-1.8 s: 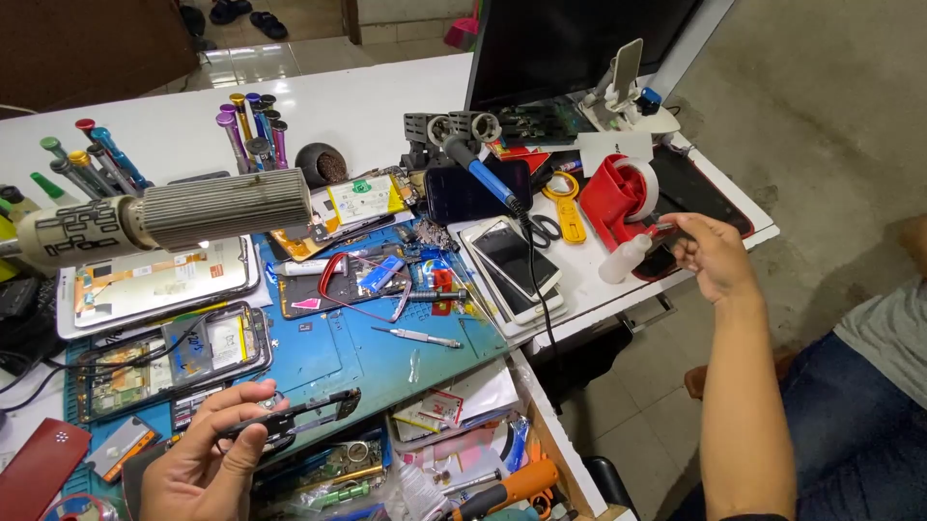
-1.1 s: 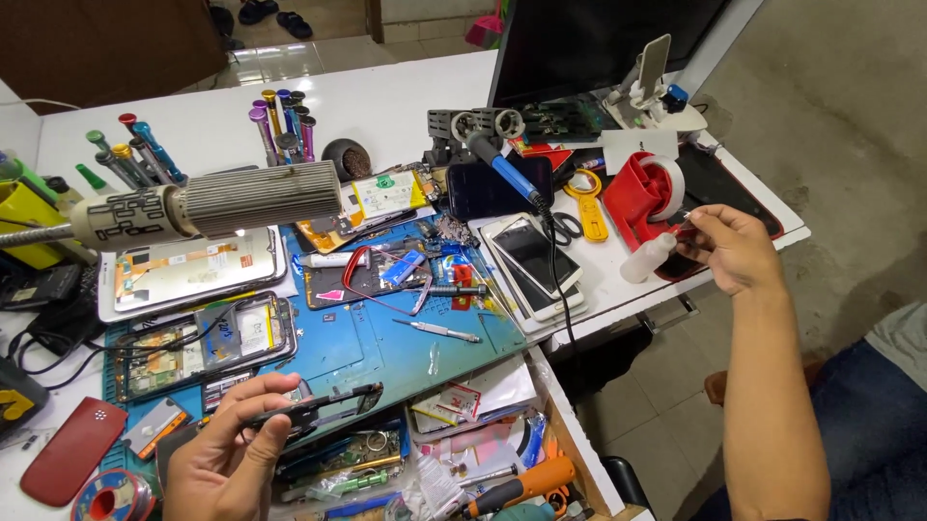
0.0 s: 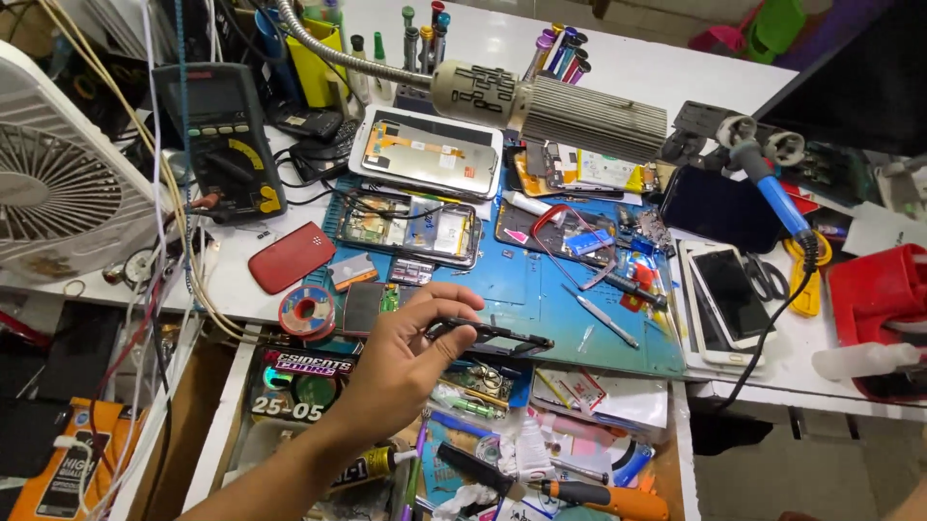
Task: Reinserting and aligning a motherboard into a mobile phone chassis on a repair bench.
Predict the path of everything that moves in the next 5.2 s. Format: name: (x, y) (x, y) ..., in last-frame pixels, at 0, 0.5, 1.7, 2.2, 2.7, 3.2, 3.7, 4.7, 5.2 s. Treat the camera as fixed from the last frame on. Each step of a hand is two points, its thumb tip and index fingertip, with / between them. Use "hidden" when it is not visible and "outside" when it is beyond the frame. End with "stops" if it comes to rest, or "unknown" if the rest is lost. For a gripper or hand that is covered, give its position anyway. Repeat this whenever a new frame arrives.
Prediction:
black phone chassis frame: (490, 336) (506, 338) (505, 370) (490, 371) (502, 369) (503, 373) (507, 371) (520, 360) (476, 288)
left hand: (473, 326)/(484, 329) (488, 330)/(497, 333) (487, 357)/(494, 360) (495, 369)/(509, 369) (496, 374)/(509, 363) (489, 369)/(506, 371) (495, 380)/(514, 369) (502, 367)/(528, 360) (444, 307)/(463, 287)

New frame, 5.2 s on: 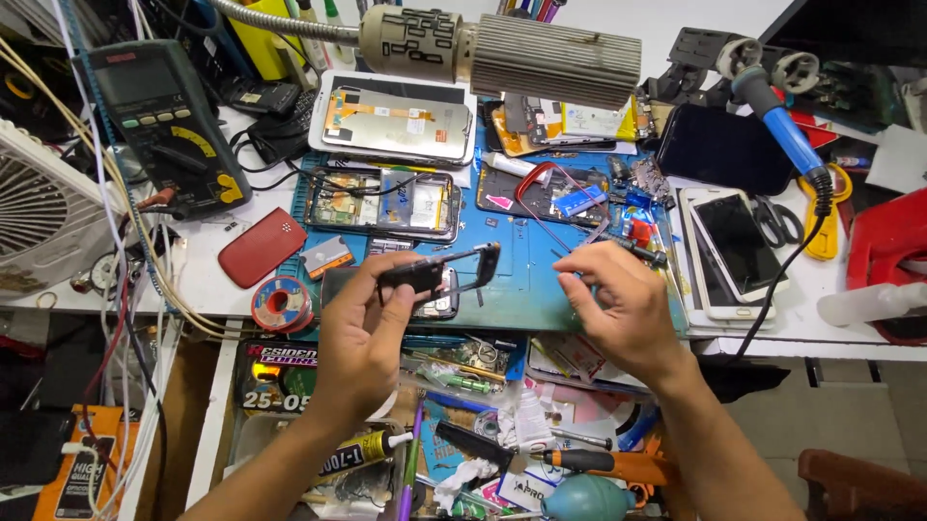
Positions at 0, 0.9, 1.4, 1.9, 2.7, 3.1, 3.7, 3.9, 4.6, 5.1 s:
black phone chassis frame: (439, 274) (475, 332) (473, 328) (472, 328) (451, 375) (452, 373) (456, 378) (458, 375) (461, 374) (450, 361)
left hand: (406, 298)/(425, 274) (452, 323)/(470, 315) (450, 321)/(467, 316) (448, 321)/(469, 313) (448, 336)/(482, 306) (451, 337)/(482, 300) (457, 343)/(489, 320) (459, 344)/(488, 329) (467, 346)/(485, 318) (460, 326)/(455, 296)
right hand: (558, 282)/(550, 274) (527, 310)/(532, 300) (508, 333)/(508, 323) (506, 342)/(502, 330) (490, 368)/(486, 346) (488, 386)/(481, 360) (486, 394)/(475, 365) (488, 391)/(476, 362) (490, 394)/(479, 363) (480, 388)/(477, 354)

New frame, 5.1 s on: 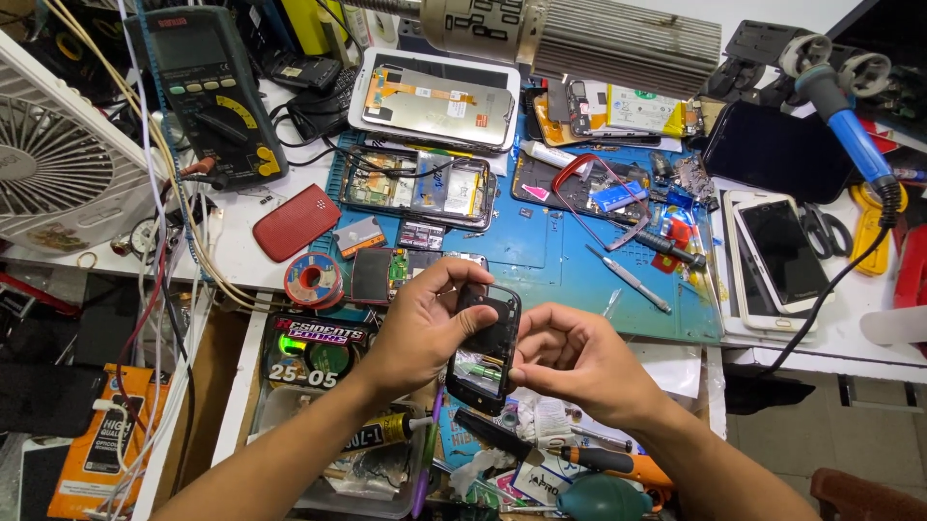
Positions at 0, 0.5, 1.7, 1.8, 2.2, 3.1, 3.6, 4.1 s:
black phone chassis frame: (482, 347) (487, 350) (522, 295) (526, 296) (535, 306) (518, 295) stops
left hand: (496, 312)/(491, 282) (501, 321)/(498, 291) (521, 343)/(532, 332) (522, 349)/(532, 337) (525, 357)/(531, 354) (519, 339)/(523, 343) stops
right hand: (511, 376)/(509, 342) (513, 382)/(510, 348) (527, 348)/(542, 320) (527, 352)/(543, 323) (528, 361)/(536, 345) (530, 334)/(528, 344) stops

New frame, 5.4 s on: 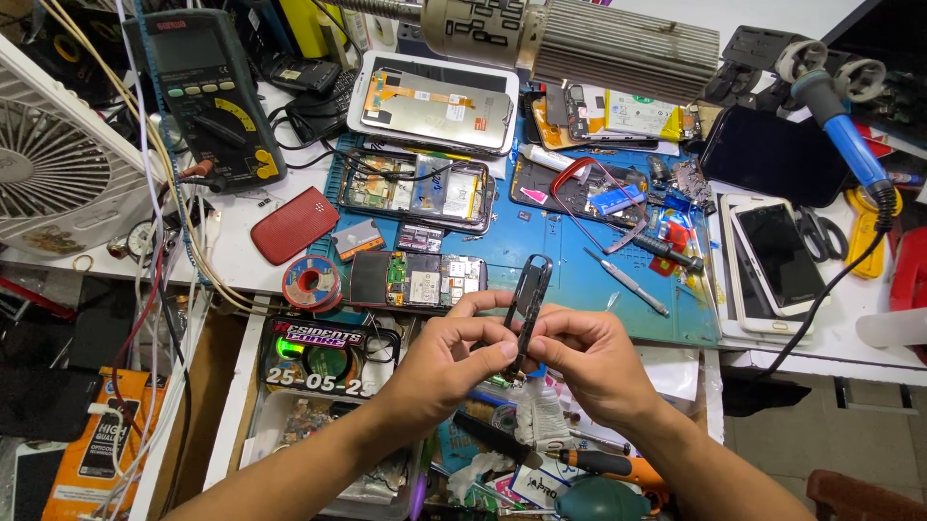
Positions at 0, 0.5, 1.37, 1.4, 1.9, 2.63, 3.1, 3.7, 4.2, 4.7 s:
black phone chassis frame: (526, 307) (523, 303) (508, 294) (506, 295) (495, 287) (525, 297) stops
left hand: (516, 348)/(526, 357) (519, 349)/(524, 350) (511, 349)/(512, 346) (510, 349)/(511, 346) (505, 337)/(506, 335) (511, 347)/(523, 338) stops
right hand: (527, 344)/(522, 349) (532, 343)/(524, 345) (520, 341)/(520, 341) (519, 341)/(518, 341) (528, 330)/(521, 324) (532, 340)/(535, 289) (532, 341)/(537, 288) (531, 342)/(548, 276) stops

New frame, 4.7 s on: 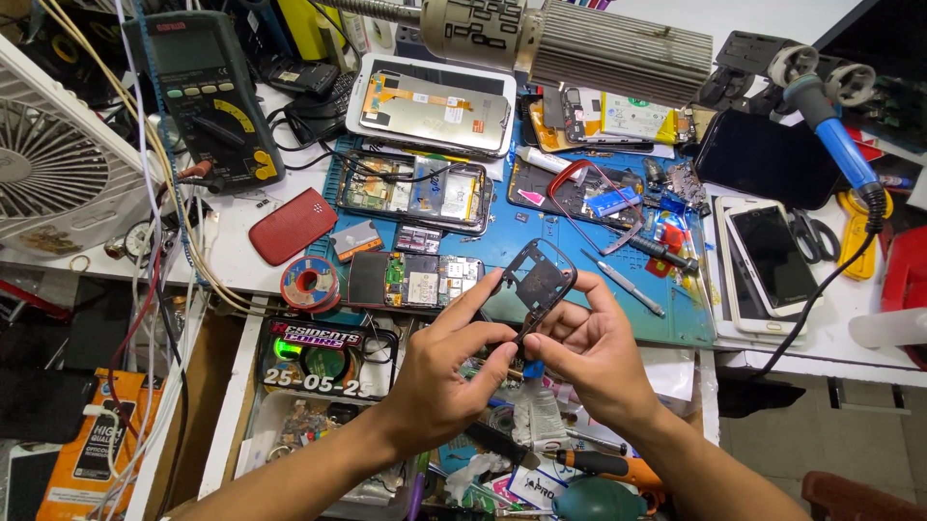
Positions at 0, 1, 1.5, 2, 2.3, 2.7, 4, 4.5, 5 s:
black phone chassis frame: (524, 294) (527, 292) (517, 289) (523, 300) (524, 311) (532, 384) (510, 356) (500, 350) (499, 359)
left hand: (510, 349)/(516, 338) (512, 356)/(518, 354) (506, 352)/(504, 358) (513, 353)/(486, 357) (503, 350)/(479, 363) (501, 364)/(501, 404) (509, 336)/(507, 351) (505, 348)/(503, 348) (501, 365)/(486, 370)
right hand: (529, 341)/(546, 281) (534, 343)/(552, 295) (547, 341)/(550, 299) (561, 351)/(556, 297) (562, 345)/(559, 303) (551, 363)/(544, 336) (540, 356)/(529, 332) (533, 367)/(522, 344) (528, 380)/(527, 366)

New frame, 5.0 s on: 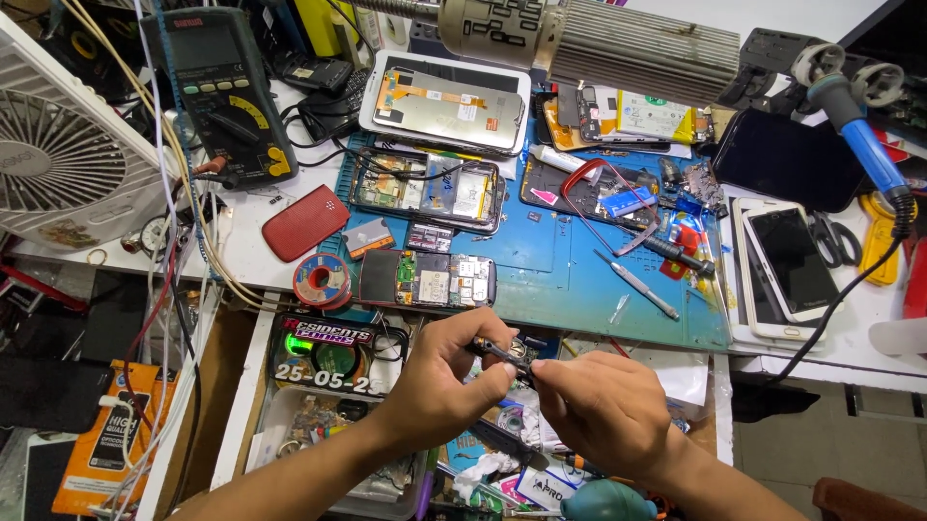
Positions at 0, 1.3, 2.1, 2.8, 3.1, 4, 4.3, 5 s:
black phone chassis frame: (510, 362) (529, 382) (484, 380) (482, 373) (503, 379) (541, 385) (487, 374) (550, 391)
left hand: (512, 367)/(497, 372) (511, 389)/(498, 382) (469, 373)/(435, 376) (470, 381)/(436, 373) (490, 386)/(464, 376) (523, 378)/(503, 388) (473, 366)/(454, 367) (528, 395)/(505, 396)
right hand: (539, 384)/(539, 369) (562, 407)/(524, 380) outside outside outside outside outside outside

